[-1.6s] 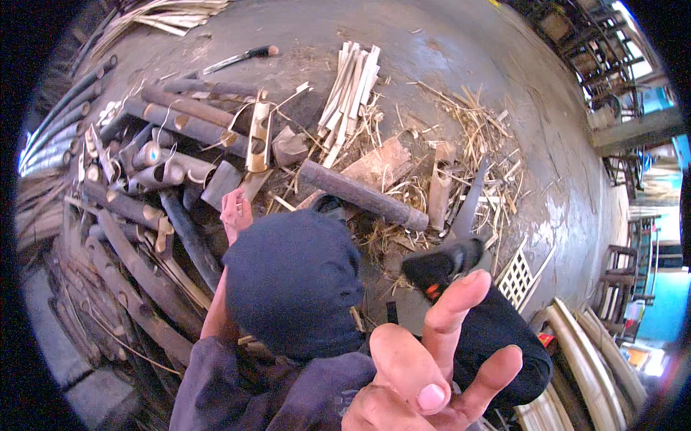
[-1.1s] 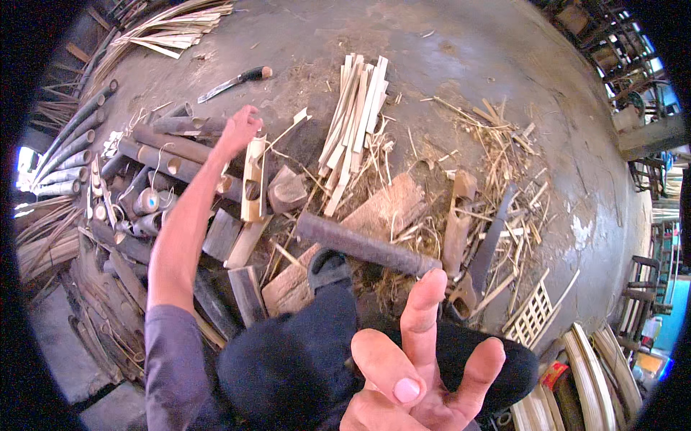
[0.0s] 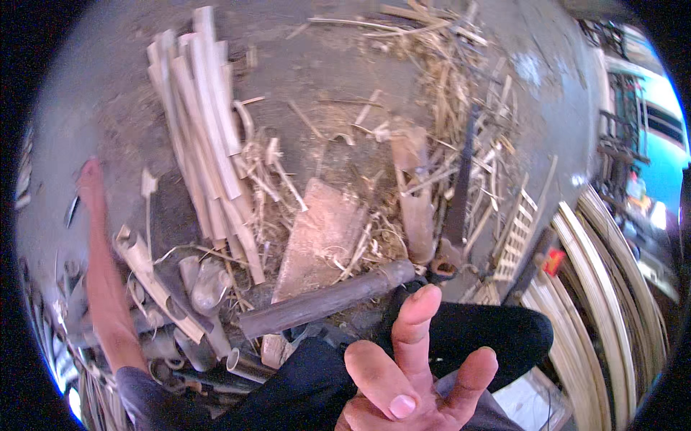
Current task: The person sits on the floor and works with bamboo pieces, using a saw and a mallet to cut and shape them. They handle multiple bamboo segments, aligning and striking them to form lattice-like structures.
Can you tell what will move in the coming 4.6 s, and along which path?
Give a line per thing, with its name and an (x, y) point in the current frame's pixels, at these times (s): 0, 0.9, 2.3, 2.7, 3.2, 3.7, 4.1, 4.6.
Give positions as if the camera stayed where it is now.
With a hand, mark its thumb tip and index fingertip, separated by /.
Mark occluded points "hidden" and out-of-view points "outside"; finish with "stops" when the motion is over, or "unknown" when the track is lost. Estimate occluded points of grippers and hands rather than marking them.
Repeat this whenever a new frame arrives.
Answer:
machete with black handle: (76, 203) (82, 216) (520, 332) (438, 213) (471, 277) (389, 293) (306, 343) (369, 286)
dark brown bamboo tube: (327, 301) (327, 301) (327, 301) (327, 301) (284, 352) (276, 370) (323, 422) (330, 414)
left hand: (96, 157)/(93, 157) (90, 205)/(99, 208) (349, 335)/(318, 318) (273, 307)/(251, 293) (173, 362)/(167, 323) (175, 377)/(163, 342) (239, 416)/(194, 388) (249, 407)/(202, 379)
right hand: (500, 350)/(413, 276) outside (415, 295)/(422, 272) (373, 209)/(375, 202) (444, 279)/(447, 267) (384, 303)/(391, 291) (346, 338)/(352, 317) (370, 290)/(376, 273)

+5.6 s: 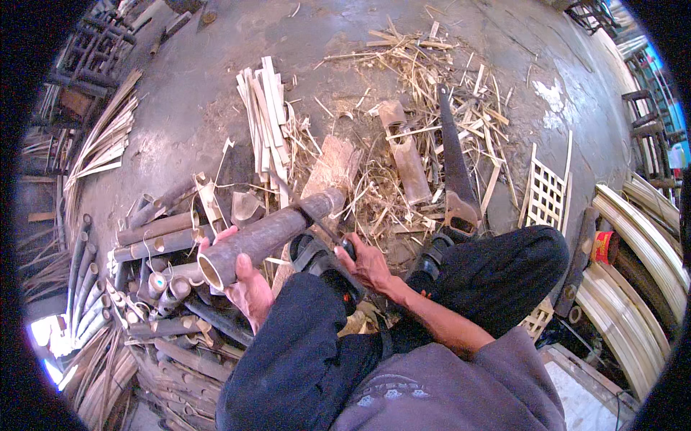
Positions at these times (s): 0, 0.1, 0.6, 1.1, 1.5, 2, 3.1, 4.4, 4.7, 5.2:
machete with black handle: (323, 227) (351, 209) (353, 207) (352, 204) (316, 210) (343, 216) (357, 208) (354, 205) (356, 210) (354, 193)
dark brown bamboo tube: (274, 232) (278, 232) (280, 235) (269, 231) (276, 234) (261, 227) (276, 243) (283, 241) (286, 249) (297, 249)
left hand: (242, 257)/(206, 238) (251, 266)/(209, 240) (256, 277)/(215, 246) (254, 262)/(217, 234) (266, 277)/(230, 241) (238, 257)/(208, 226) (266, 281)/(233, 239) (284, 281)/(247, 246) (290, 294)/(263, 260) (282, 313)/(288, 265)
right hand: (348, 239)/(359, 237) (354, 234)/(365, 232) (357, 234)/(367, 234) (356, 224)/(367, 223) (348, 234)/(360, 233) (351, 231)/(361, 232) (363, 231)/(374, 230) (353, 227)/(363, 225) (355, 228)/(366, 224) (364, 222)/(375, 218)

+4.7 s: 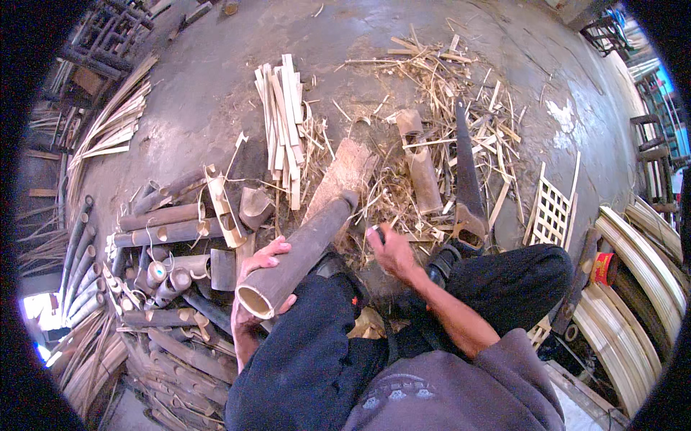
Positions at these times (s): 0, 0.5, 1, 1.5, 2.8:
machete with black handle: (366, 215) (365, 199) (377, 173) (365, 120) (317, 150)
dark brown bamboo tube: (300, 250) (313, 250) (300, 163) (329, 169) (331, 178)
left hand: (299, 296)/(275, 260) (292, 315)/(302, 267) (313, 170)/(290, 141) (351, 183)/(322, 139) (352, 202)/(334, 155)
right hand: (365, 233)/(375, 230) (374, 228)/(384, 224) (393, 217)/(394, 223) (405, 211)/(398, 180) (369, 230)/(374, 195)

